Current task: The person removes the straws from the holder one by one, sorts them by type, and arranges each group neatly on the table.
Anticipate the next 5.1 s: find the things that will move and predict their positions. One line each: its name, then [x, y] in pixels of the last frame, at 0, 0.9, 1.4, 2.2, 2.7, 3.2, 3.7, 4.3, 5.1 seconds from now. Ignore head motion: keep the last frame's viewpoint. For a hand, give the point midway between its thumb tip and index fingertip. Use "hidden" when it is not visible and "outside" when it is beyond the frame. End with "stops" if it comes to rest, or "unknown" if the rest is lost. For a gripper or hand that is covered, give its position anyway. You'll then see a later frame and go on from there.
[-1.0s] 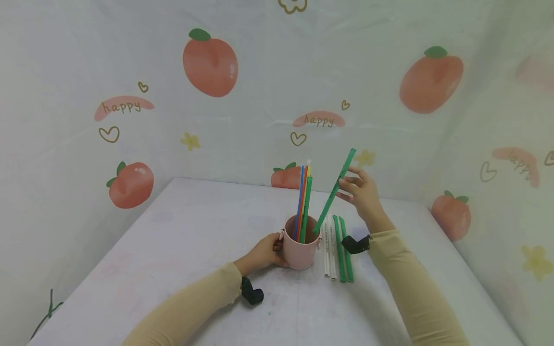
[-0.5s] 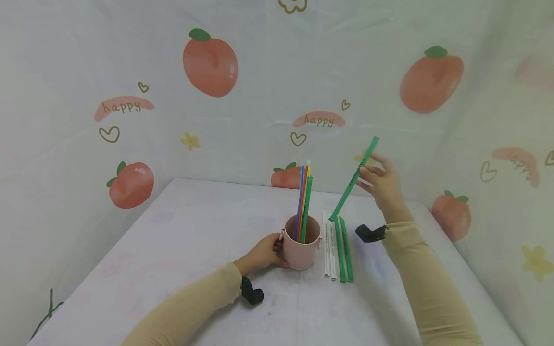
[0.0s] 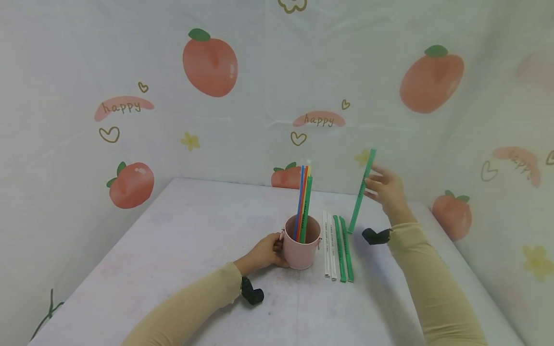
green wrapped straw: [362, 190] [358, 221] [356, 230] [355, 242] [353, 246] stops
right hand: [368, 173] [360, 200] [356, 211] [352, 225] [353, 227] stops

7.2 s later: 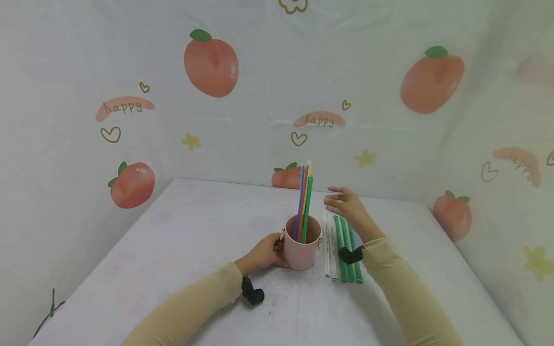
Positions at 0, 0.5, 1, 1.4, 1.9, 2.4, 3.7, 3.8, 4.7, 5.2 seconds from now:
green wrapped straw: [307, 210] [307, 210] [307, 210] [307, 209] [307, 209] [308, 209] [317, 204] [318, 202] [328, 195] [340, 186]
right hand: [325, 195] [312, 197] [307, 202] [306, 205] [305, 207] [306, 207] [318, 194] [319, 193] [334, 176] [347, 168]

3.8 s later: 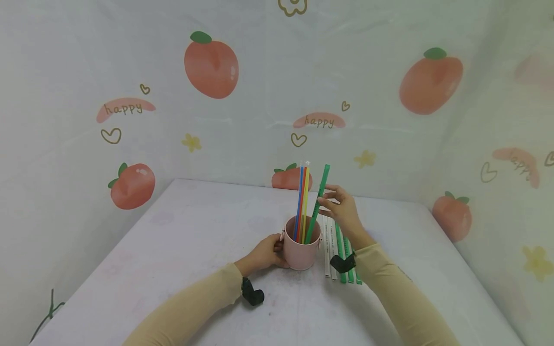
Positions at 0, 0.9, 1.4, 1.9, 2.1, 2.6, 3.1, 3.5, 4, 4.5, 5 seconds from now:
green wrapped straw: [318, 203] [328, 195] [340, 187] [353, 185] [355, 188] [362, 199] [365, 218] [367, 231] [365, 241] [364, 247] [362, 250]
right hand: [319, 193] [334, 177] [347, 168] [359, 167] [362, 169] [367, 182] [367, 198] [367, 210] [363, 223] [362, 229] [361, 233]

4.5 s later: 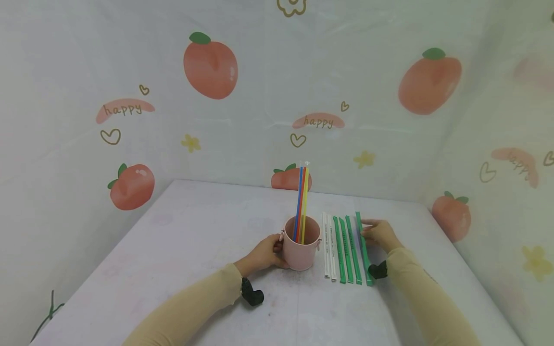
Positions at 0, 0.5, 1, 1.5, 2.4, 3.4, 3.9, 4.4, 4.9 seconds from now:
green wrapped straw: [364, 247] [361, 250] [360, 250] [361, 250] [362, 251] [361, 250] [366, 275] stops
right hand: [361, 229] [360, 233] [358, 233] [358, 233] [360, 235] [360, 234] [352, 211] [332, 199] [312, 203]

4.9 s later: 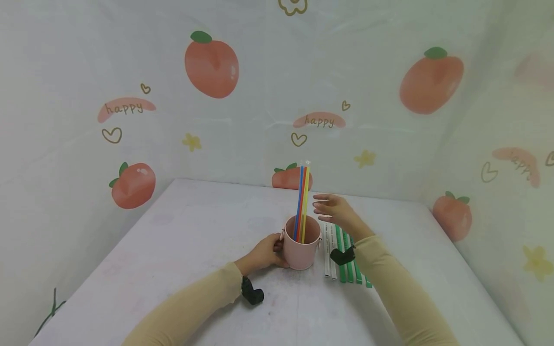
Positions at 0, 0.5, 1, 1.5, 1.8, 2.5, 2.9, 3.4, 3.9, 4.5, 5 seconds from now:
yellow straw in clear wrapper: [306, 202] [306, 202] [306, 202] [309, 200] [312, 198] [320, 194] [324, 192] [338, 187] [362, 179] [376, 193] [375, 218]
right hand: [312, 202] [304, 205] [303, 206] [306, 204] [310, 200] [319, 191] [323, 187] [341, 178] [367, 170] [380, 182] [377, 203]

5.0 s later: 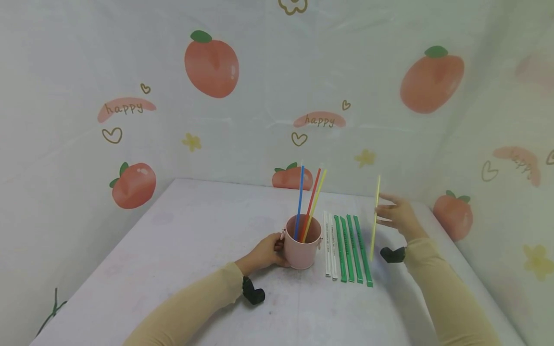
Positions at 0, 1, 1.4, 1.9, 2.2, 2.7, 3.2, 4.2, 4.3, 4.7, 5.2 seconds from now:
yellow straw in clear wrapper: [376, 217] [374, 248] [372, 249] stops
right hand: [377, 202] [374, 232] [370, 235] [368, 237] [367, 238] [367, 237] [365, 237] [366, 236] [366, 236] [366, 236] [354, 210]

